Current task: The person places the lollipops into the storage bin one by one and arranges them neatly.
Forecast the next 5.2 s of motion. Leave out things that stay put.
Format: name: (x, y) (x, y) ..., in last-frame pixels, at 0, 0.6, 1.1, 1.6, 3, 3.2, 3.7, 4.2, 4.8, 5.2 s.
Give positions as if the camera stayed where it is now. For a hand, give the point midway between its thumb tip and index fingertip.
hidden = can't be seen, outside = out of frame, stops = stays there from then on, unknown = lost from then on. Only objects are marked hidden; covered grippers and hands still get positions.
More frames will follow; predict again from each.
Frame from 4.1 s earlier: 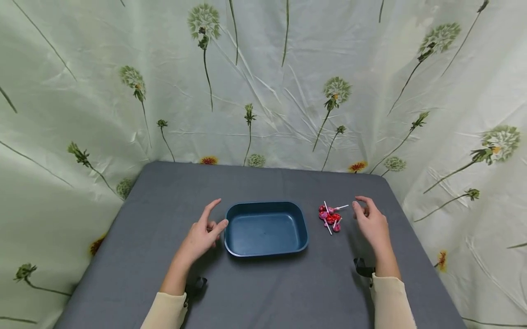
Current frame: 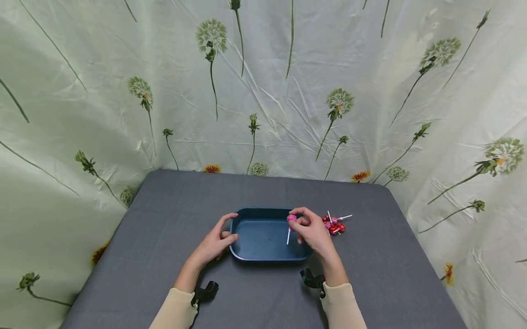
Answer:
pink lollipop: (291, 223) (276, 222) (262, 226) (252, 228) (242, 237) stops
right hand: (287, 220) (272, 219) (257, 223) (246, 226) (237, 235) (237, 236) (237, 238) (237, 238) (240, 229) (253, 220)

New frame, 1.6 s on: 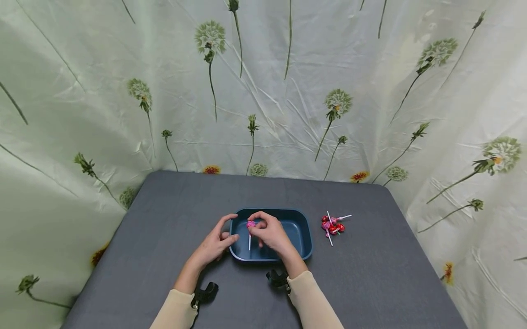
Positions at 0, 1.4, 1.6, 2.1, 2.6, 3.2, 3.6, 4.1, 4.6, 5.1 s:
pink lollipop: (251, 228) (241, 238) stops
right hand: (245, 226) (237, 236) (237, 237) (237, 238) (237, 238) (240, 229) (253, 221) (274, 215) (296, 213) (313, 213)

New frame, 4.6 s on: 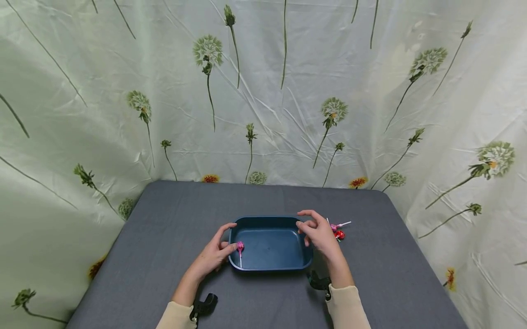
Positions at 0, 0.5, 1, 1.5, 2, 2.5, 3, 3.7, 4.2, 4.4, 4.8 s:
red lollipop: (341, 236) (341, 236) (341, 236) (341, 236) (341, 236) (340, 235) (340, 236) (342, 238) (341, 234) (339, 231) (335, 226)
right hand: (295, 220) (312, 220) (329, 218) (344, 222) (343, 229) (339, 232) (338, 236) (340, 238) (339, 233) (337, 230) (331, 224)

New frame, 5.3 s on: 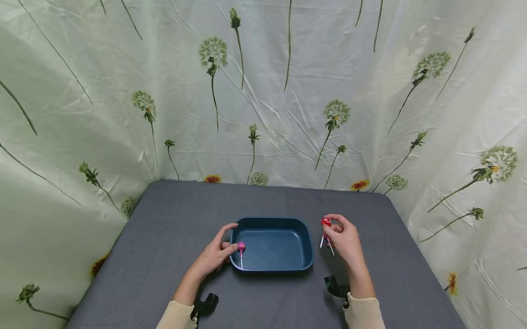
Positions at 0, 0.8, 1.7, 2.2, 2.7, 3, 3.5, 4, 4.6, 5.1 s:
red lollipop: (325, 226) (294, 230) (264, 237) (256, 240) (251, 243) (250, 246) (249, 248) stops
right hand: (323, 224) (290, 228) (259, 234) (250, 238) (245, 242) (244, 246) (243, 249) (243, 249) (246, 242) (259, 231)

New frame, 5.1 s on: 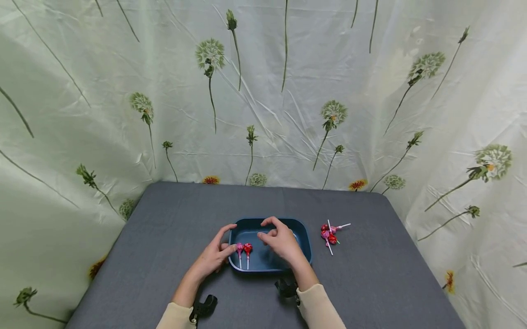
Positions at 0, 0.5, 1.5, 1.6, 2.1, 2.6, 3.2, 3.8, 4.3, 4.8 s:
right hand: (257, 231) (275, 228) (317, 223) (320, 224) (324, 231) (324, 235) (325, 236) (323, 238) (323, 236) (322, 230)

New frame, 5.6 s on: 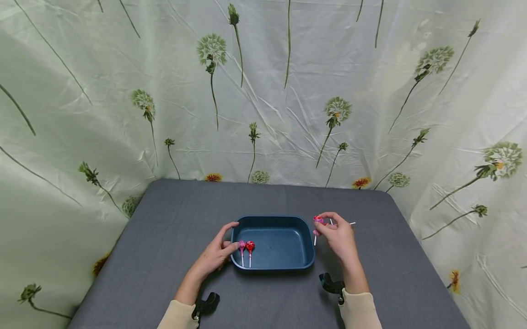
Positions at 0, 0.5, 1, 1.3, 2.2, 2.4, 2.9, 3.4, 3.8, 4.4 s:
pink lollipop: (317, 225) (300, 229) (280, 235) (273, 239) (259, 245) (259, 246) (259, 248) stops
right hand: (315, 221) (297, 225) (277, 233) (269, 237) (255, 244) (255, 245) (254, 248) (255, 249) (254, 249) (255, 243)

